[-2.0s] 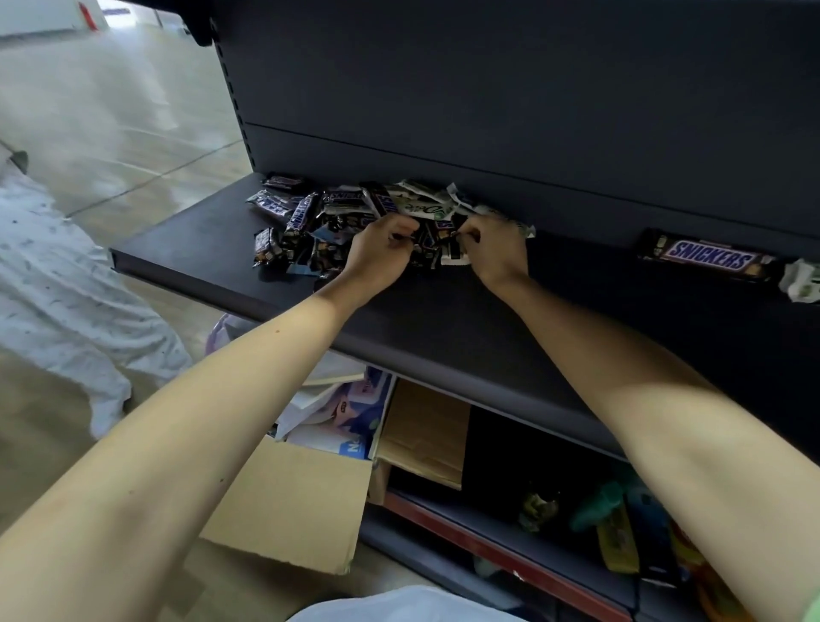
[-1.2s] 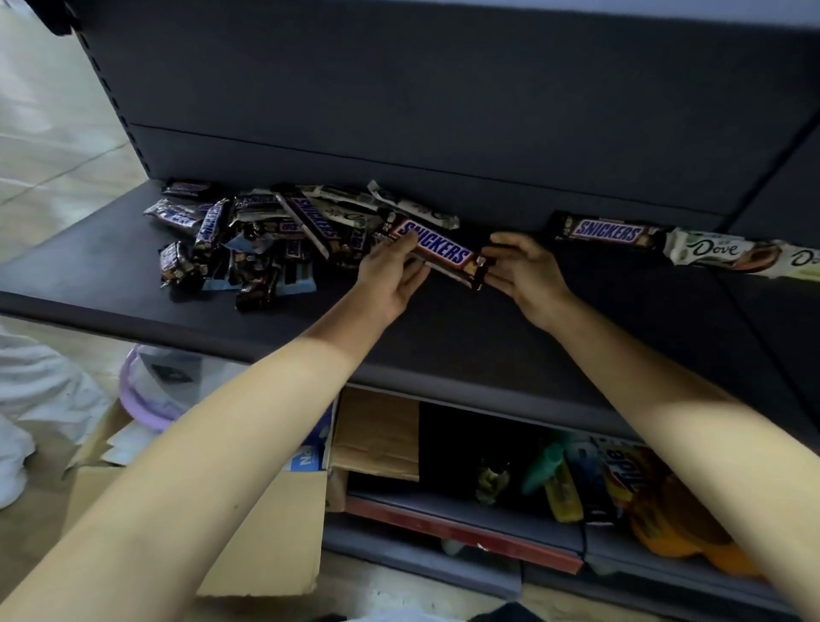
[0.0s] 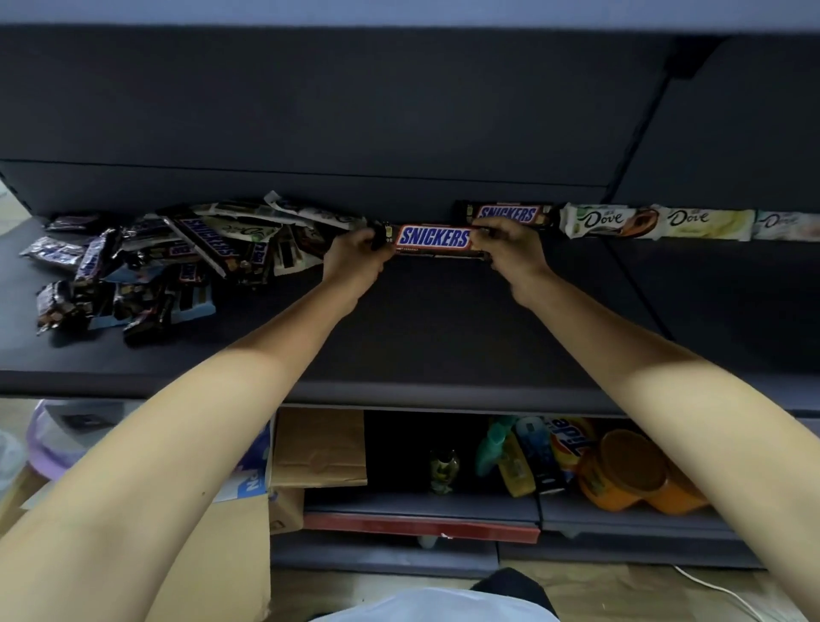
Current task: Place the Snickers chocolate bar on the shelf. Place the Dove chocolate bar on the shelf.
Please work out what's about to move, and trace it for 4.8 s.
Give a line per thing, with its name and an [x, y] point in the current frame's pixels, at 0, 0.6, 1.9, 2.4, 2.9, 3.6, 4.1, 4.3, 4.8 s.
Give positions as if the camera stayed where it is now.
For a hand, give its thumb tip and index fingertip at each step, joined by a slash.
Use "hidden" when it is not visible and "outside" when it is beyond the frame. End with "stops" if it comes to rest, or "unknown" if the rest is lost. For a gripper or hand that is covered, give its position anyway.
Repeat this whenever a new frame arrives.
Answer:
Snickers chocolate bar: [433, 239] [513, 235] [511, 219] stops
white and brown Dove bar: hidden hidden hidden hidden [277, 258] [282, 263] [311, 274] [337, 273] [496, 254]
left hand: [392, 240]/[390, 237] [481, 229]/[489, 229] [478, 224]/[468, 206] [323, 253]/[326, 237] [252, 269]/[260, 251] [297, 247]/[307, 253] [309, 258]/[309, 255] [334, 256]/[329, 263] [433, 242]/[446, 241]
right hand: [473, 231]/[469, 221] [542, 233]/[543, 219] [526, 233]/[517, 219] [369, 256]/[362, 243] [297, 262]/[312, 240] [326, 265]/[319, 253] [373, 280]/[373, 258] [396, 279]/[395, 260] [536, 250]/[542, 241]

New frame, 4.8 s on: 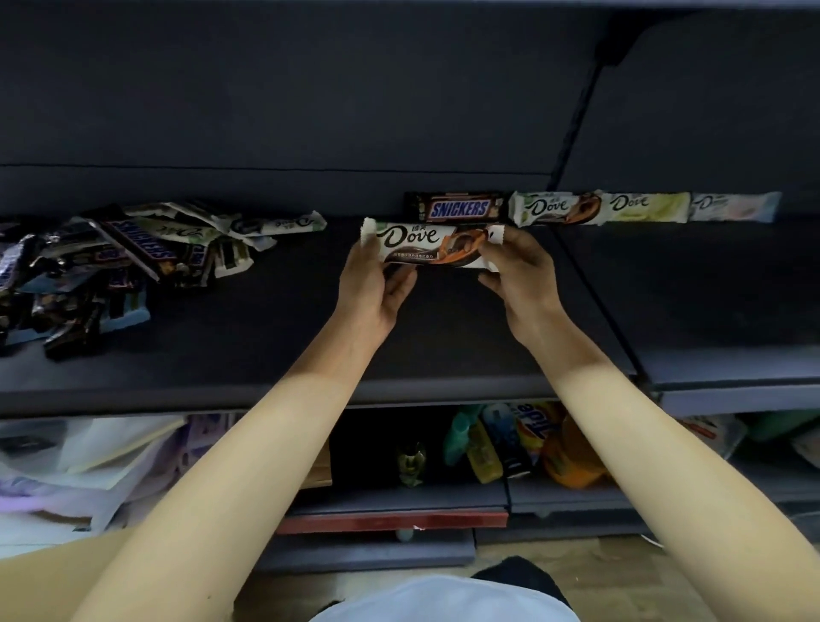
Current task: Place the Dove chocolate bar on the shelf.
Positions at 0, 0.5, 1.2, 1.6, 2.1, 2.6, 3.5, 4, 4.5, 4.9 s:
white and brown Dove bar: [432, 244] [559, 227] [565, 210] stops
white and blue Dove bar: [279, 224] [279, 224] [279, 224] [279, 224] [279, 224] [279, 224] [279, 224] [283, 232] [311, 243] [328, 261]
left hand: [376, 234]/[390, 233] [513, 219]/[522, 219] [533, 217]/[539, 213] [535, 217]/[530, 206] [529, 221]/[526, 212] [546, 223]/[542, 209] [240, 245]/[249, 231] [211, 240]/[225, 226] [238, 231]/[248, 224] [276, 227]/[284, 230]
right hand: [479, 238]/[483, 229] [609, 225]/[613, 215] [611, 208]/[604, 201] [608, 210]/[600, 194] [605, 208]/[608, 194] [607, 207]/[620, 187] [292, 248]/[281, 237] [256, 230]/[254, 218] [294, 231]/[303, 234] [309, 259]/[310, 236]

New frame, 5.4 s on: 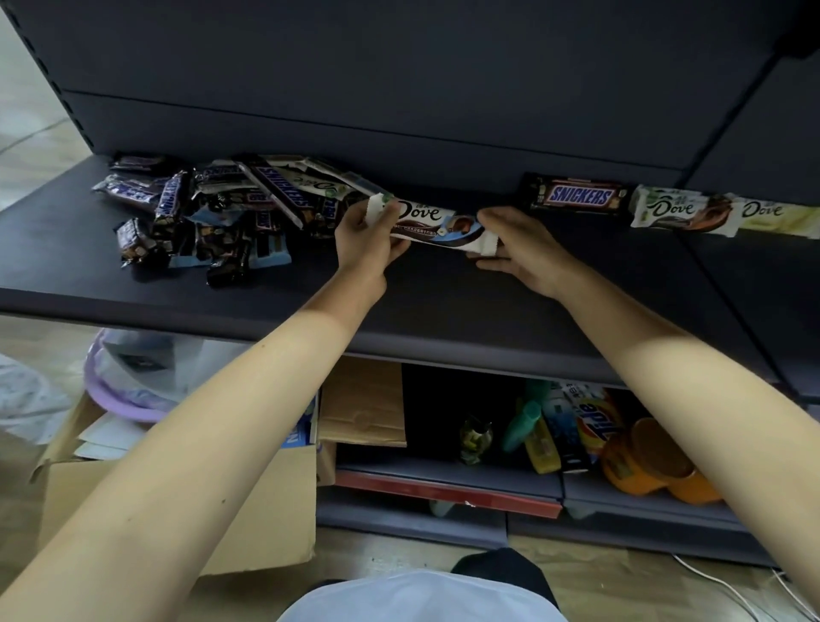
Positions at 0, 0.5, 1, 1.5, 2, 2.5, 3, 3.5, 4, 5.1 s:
white and blue Dove bar: [432, 224] [501, 219] [654, 223] [704, 232] [563, 207] [470, 194] [464, 193] [467, 197] [472, 181] [476, 178]
left hand: [397, 200]/[390, 200] [467, 203]/[460, 195] [614, 199]/[607, 190] [648, 221]/[652, 204] [509, 203]/[527, 190] [432, 197]/[444, 189] [433, 197]/[443, 203] [436, 188]/[443, 187] [441, 186]/[453, 178] [314, 187]/[331, 174]
right hand: [476, 212]/[469, 213] [548, 213]/[540, 215] [715, 219]/[712, 228] [768, 229]/[755, 240] [623, 210]/[607, 221] [488, 189]/[511, 171] [487, 191]/[487, 192] [485, 193]/[490, 191] [488, 189]/[490, 179] [364, 202]/[383, 177]

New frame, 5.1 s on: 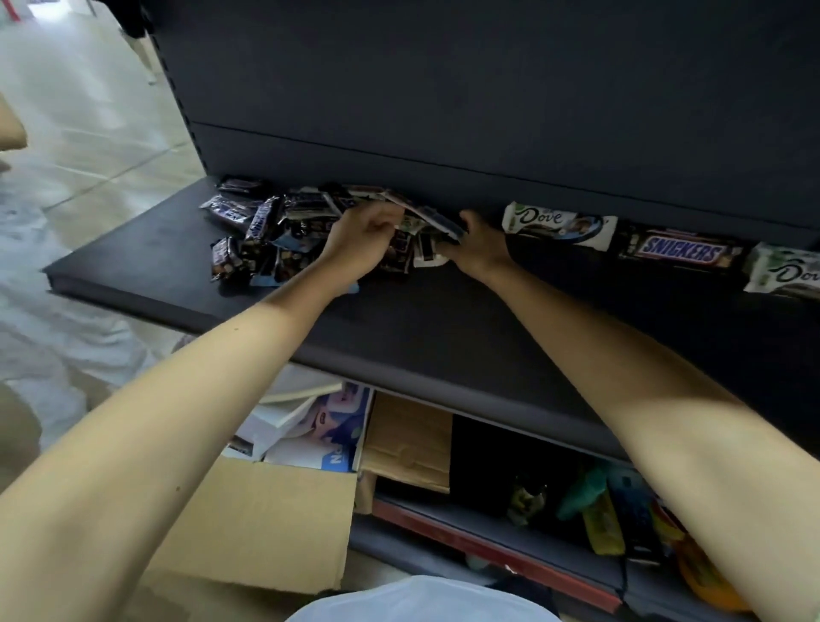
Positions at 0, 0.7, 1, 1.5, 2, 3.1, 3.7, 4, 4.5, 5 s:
white and blue Dove bar: [425, 215] [433, 211] [458, 229] [512, 256] [537, 299] [539, 240] [551, 230] [554, 226] [554, 225] [562, 228]
left hand: [388, 222]/[406, 210] [407, 220]/[396, 195] [447, 218]/[403, 200] [514, 264]/[524, 250] [545, 299]/[571, 284] [491, 229]/[501, 222] [511, 230]/[528, 220] [517, 228]/[531, 222] [513, 241]/[525, 223] [448, 219]/[465, 197]
right hand: [435, 239]/[457, 214] [479, 217]/[469, 221] [509, 238]/[495, 239] [561, 267]/[563, 260] [596, 245]/[589, 244] [582, 241]/[576, 237] [583, 230]/[587, 231] [588, 233]/[592, 228] [578, 243]/[572, 230] [493, 248]/[488, 247]

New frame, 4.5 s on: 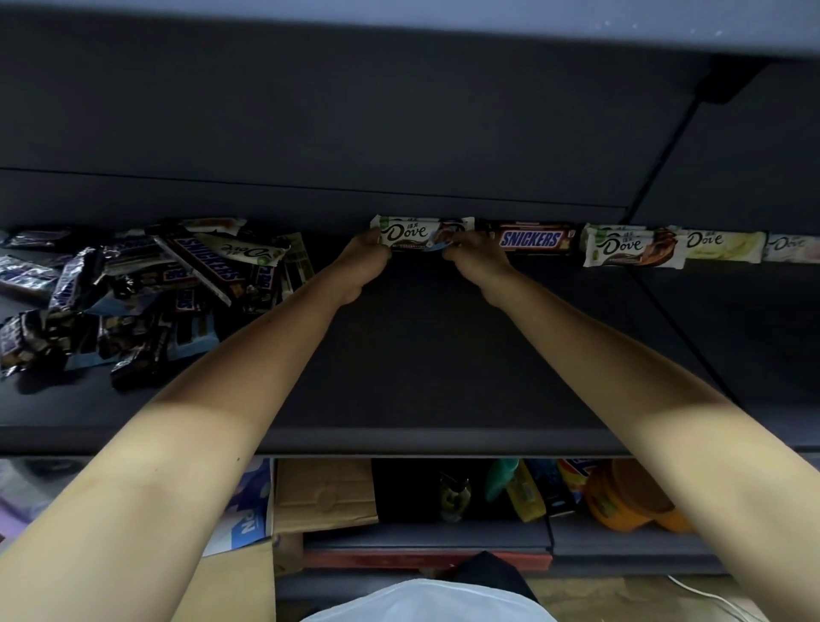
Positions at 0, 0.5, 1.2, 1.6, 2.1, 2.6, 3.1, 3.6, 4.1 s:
yellow Dove bar: [243, 251] [243, 251] [246, 245] [328, 239] [464, 267] [610, 286] [774, 284] [789, 308] [812, 320]
left hand: [385, 256]/[395, 235] [310, 247]/[325, 220] [244, 293]/[248, 270] [294, 271]/[279, 235] [452, 297]/[433, 256] [584, 290]/[558, 249] [720, 290]/[713, 276] [753, 305]/[755, 299] [799, 275]/[789, 270]
right hand: [445, 249]/[439, 235] [365, 268]/[362, 267] [272, 242]/[273, 247] [371, 223]/[362, 225] [510, 252]/[491, 251] [669, 281]/[673, 272] outside [794, 297]/[805, 297] [794, 287]/[784, 268]

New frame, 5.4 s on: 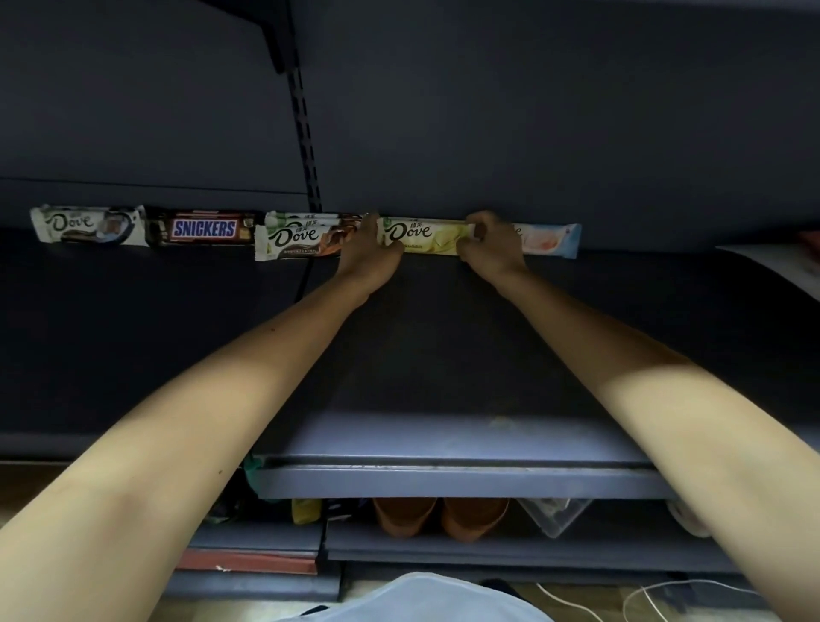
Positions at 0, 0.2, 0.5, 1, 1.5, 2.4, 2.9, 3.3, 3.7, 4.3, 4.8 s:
yellow Dove bar: outside outside outside outside outside outside outside outside outside [62, 257] [277, 260]
left hand: [398, 243]/[386, 217] [401, 248]/[382, 202] [353, 244]/[363, 219] [87, 258]/[110, 233] outside outside outside outside outside outside [203, 252]/[219, 251]
right hand: [459, 240]/[465, 218] [463, 235]/[474, 206] [409, 226]/[399, 212] [135, 261]/[117, 265] outside outside outside outside outside [40, 246]/[66, 260] [294, 252]/[298, 267]

